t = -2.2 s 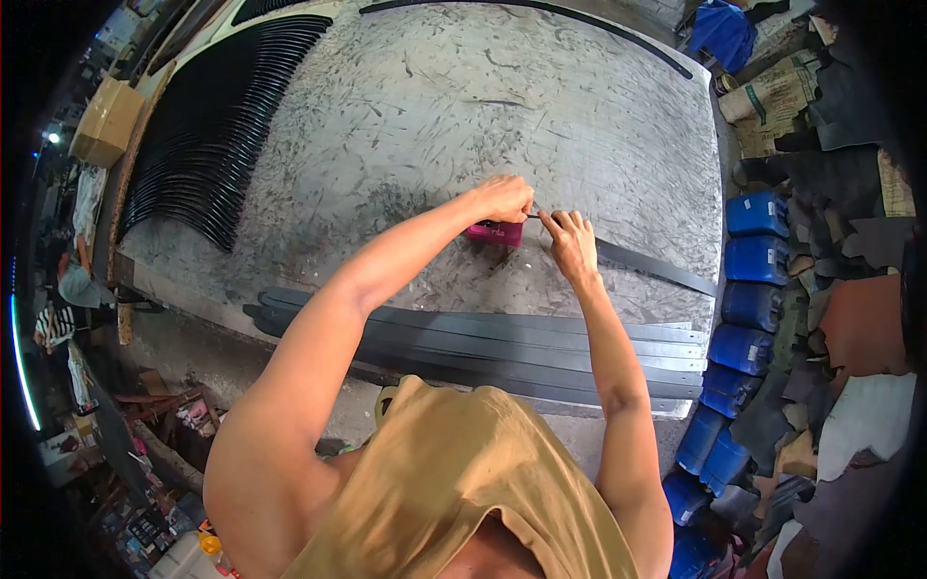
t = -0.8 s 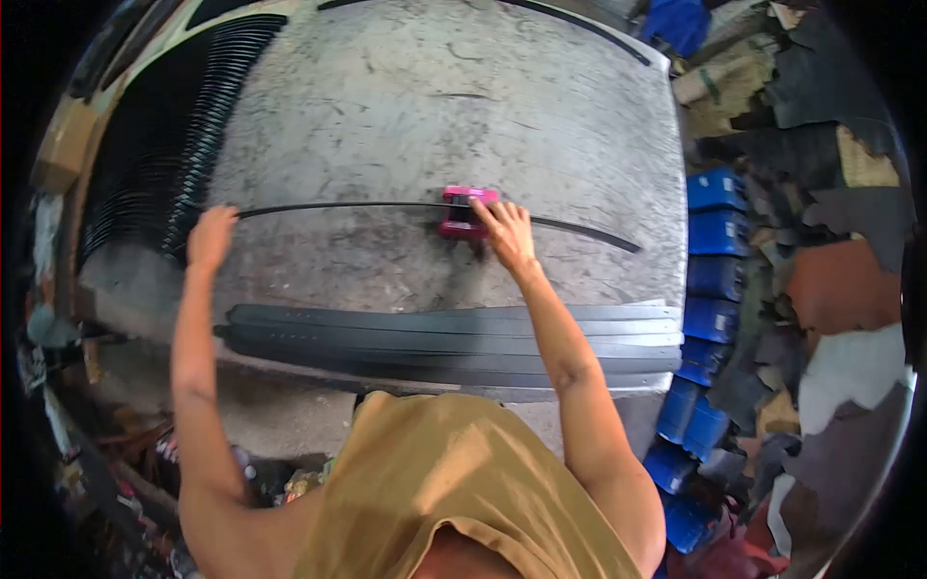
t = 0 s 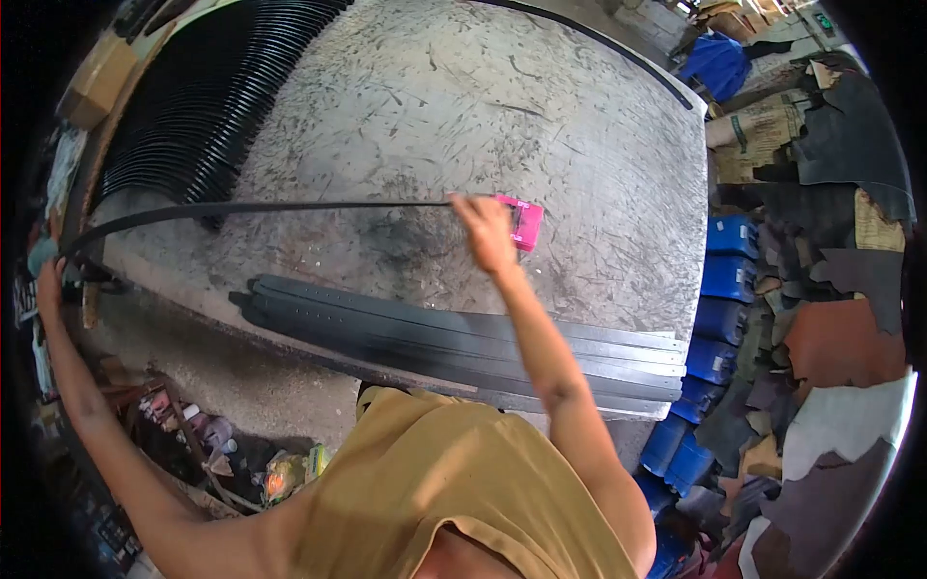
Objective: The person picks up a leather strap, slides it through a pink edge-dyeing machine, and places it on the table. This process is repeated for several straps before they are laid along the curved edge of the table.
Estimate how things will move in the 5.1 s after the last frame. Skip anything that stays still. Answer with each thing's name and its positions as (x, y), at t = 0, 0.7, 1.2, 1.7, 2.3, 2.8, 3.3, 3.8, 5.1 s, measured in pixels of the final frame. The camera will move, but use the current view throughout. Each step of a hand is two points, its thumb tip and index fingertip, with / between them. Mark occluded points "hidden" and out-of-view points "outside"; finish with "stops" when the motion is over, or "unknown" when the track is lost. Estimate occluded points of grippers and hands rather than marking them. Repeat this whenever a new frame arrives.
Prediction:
black leather strap: (225, 208) (766, 285) (758, 282) (688, 276) (552, 227) (376, 189) (250, 191) (554, 73) (545, 79)
left hand: (59, 257)/(54, 254) (577, 216)/(576, 210) (585, 218)/(583, 211) (518, 213)/(517, 205) (348, 195)/(345, 191) (204, 198)/(204, 192) (76, 229)/(77, 219) (401, 100)/(398, 99) (397, 159)/(394, 153)

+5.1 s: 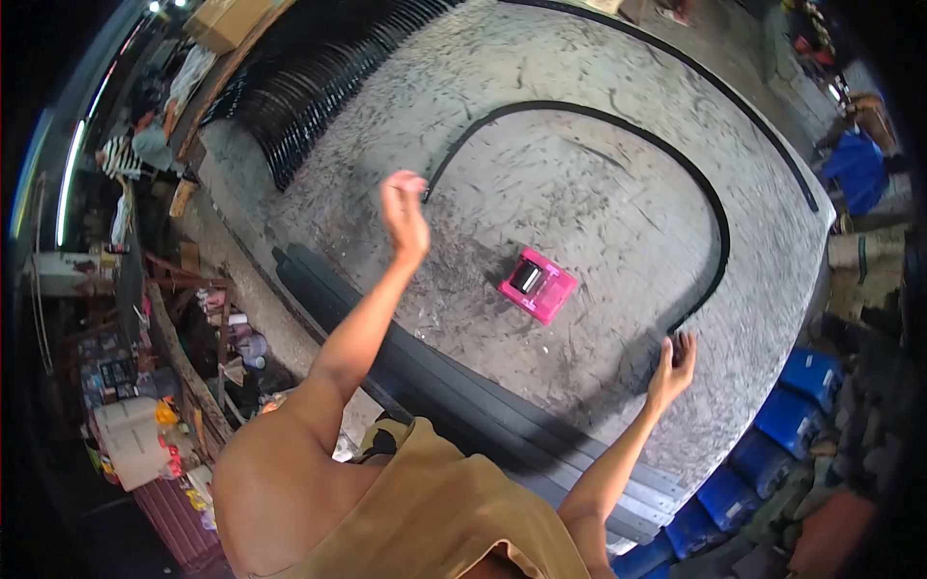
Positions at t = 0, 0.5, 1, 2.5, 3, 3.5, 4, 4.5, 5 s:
black leather strap: (614, 120) (640, 127) (695, 77) (654, 55) (640, 40) (630, 37) (610, 19) (677, 61) (677, 61)
left hand: (408, 182)/(412, 174) (615, 162)/(621, 138) (679, 100)/(675, 75) (628, 77)/(612, 54) (604, 49)/(594, 29) (552, 29)/(541, 13) (541, 21)/(523, 6) (536, 24)/(520, 7) (495, 104)/(485, 84)
right hand: (670, 341)/(688, 334) (672, 204)/(698, 196) (717, 121)/(733, 117) (655, 76)/(665, 67) (653, 63)/(666, 57) (652, 65)/(669, 58) (664, 98)/(679, 90) (735, 215)/(754, 213) (708, 258)/(730, 259)

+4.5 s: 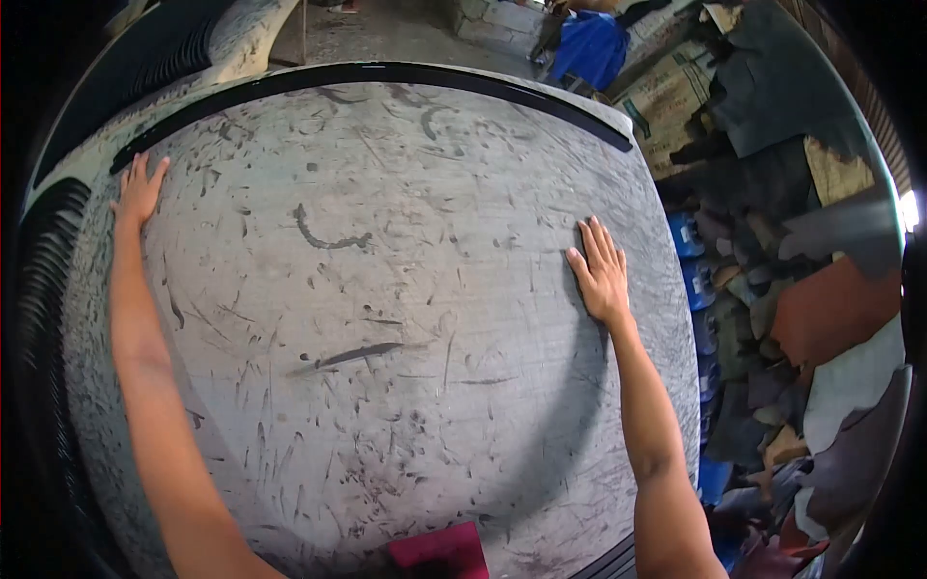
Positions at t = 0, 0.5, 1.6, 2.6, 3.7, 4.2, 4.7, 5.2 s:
black leather strap: hidden hidden outside outside (558, 578) outside outside outside
left hand: (167, 164)/(144, 152) (177, 386)/(147, 354) outside unknown
right hand: (571, 251)/(586, 222) (585, 349)/(604, 315) outside (660, 556)/(671, 545) outside/(553, 578) outside outside (649, 558)/(648, 557)

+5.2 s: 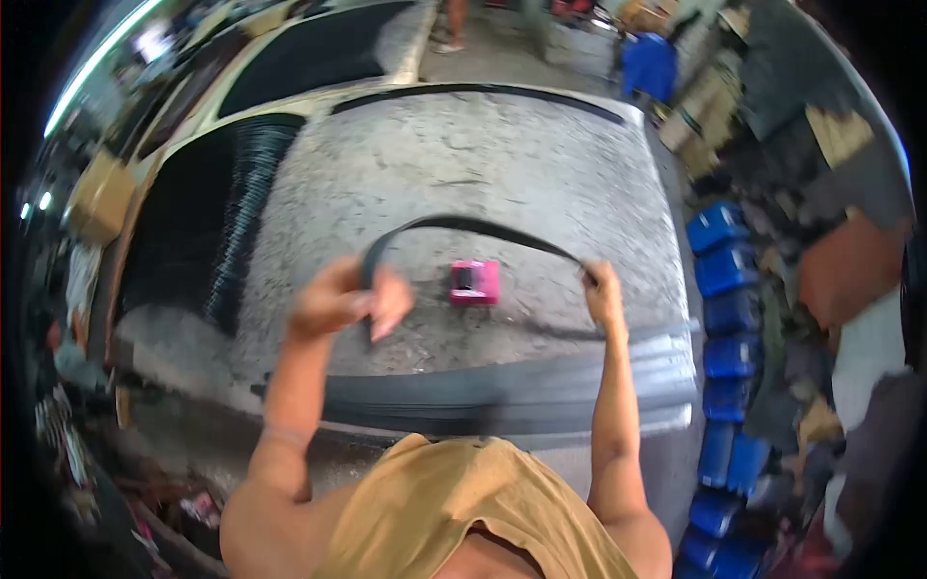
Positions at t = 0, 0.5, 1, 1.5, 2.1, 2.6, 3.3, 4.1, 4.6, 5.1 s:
black leather strap: (558, 252) (596, 303) (561, 306) (559, 312) (562, 313) (569, 317) (570, 309) (587, 284) (593, 278) (589, 291)
left hand: (364, 303)/(377, 316) (460, 320)/(454, 312) (462, 290)/(472, 275) (426, 302)/(415, 263) (436, 280)/(436, 271) (445, 284)/(445, 280) (388, 306)/(379, 297) (487, 265)/(491, 260) (493, 280)/(499, 238) (454, 287)/(442, 237)
right hand: (587, 277)/(581, 266) (726, 291)/(727, 267) (503, 307)/(491, 286) (513, 309)/(495, 283) (517, 308)/(495, 284) (519, 309)/(497, 285) (521, 306)/(508, 283) (521, 275)/(501, 258) (542, 271)/(528, 245) (537, 282)/(523, 256)

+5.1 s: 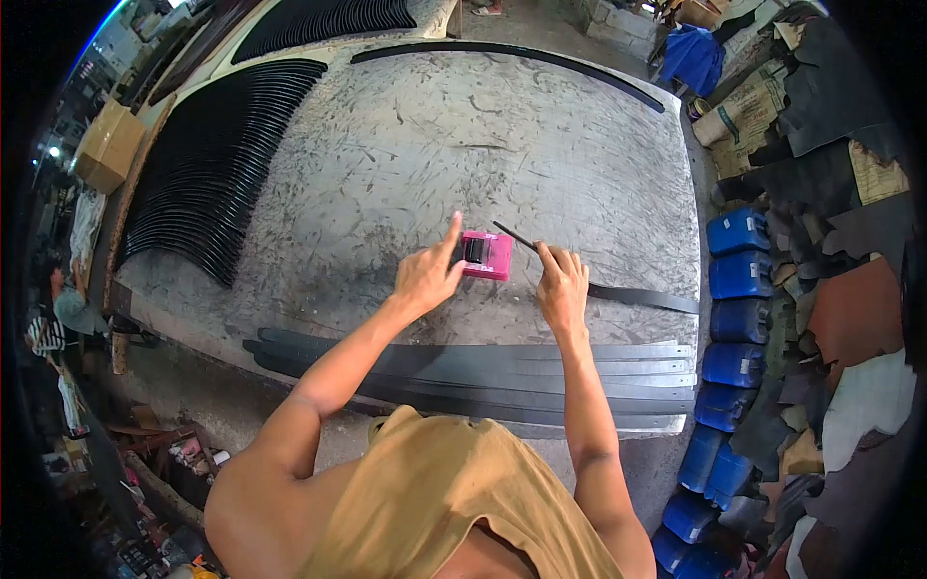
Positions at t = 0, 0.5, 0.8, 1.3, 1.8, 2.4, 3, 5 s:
black leather strap: (605, 292) (592, 283) (599, 277) (602, 283) (605, 279) (577, 269) (562, 264) hidden
left hand: (461, 267)/(454, 212) (486, 241)/(491, 218) (500, 247)/(500, 240) (492, 252)/(487, 248) (500, 247)/(495, 244) (403, 246)/(398, 241) (400, 244)/(402, 238) unknown
right hand: (552, 273)/(540, 244) (524, 264)/(515, 250) (529, 261)/(514, 243) (518, 265)/(508, 249) (528, 262)/(517, 244) (498, 274)/(486, 239) (503, 268)/(486, 241) unknown

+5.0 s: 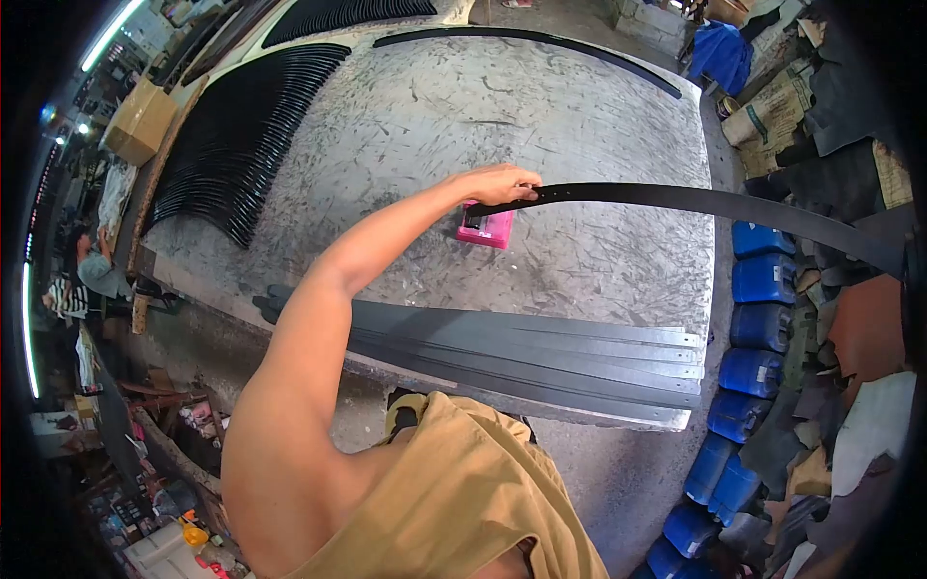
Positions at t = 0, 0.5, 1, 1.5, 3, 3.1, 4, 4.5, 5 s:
black leather strap: hidden (722, 213) (678, 248) (559, 224) (411, 145) (457, 114) (526, 104) (527, 88) (539, 43)

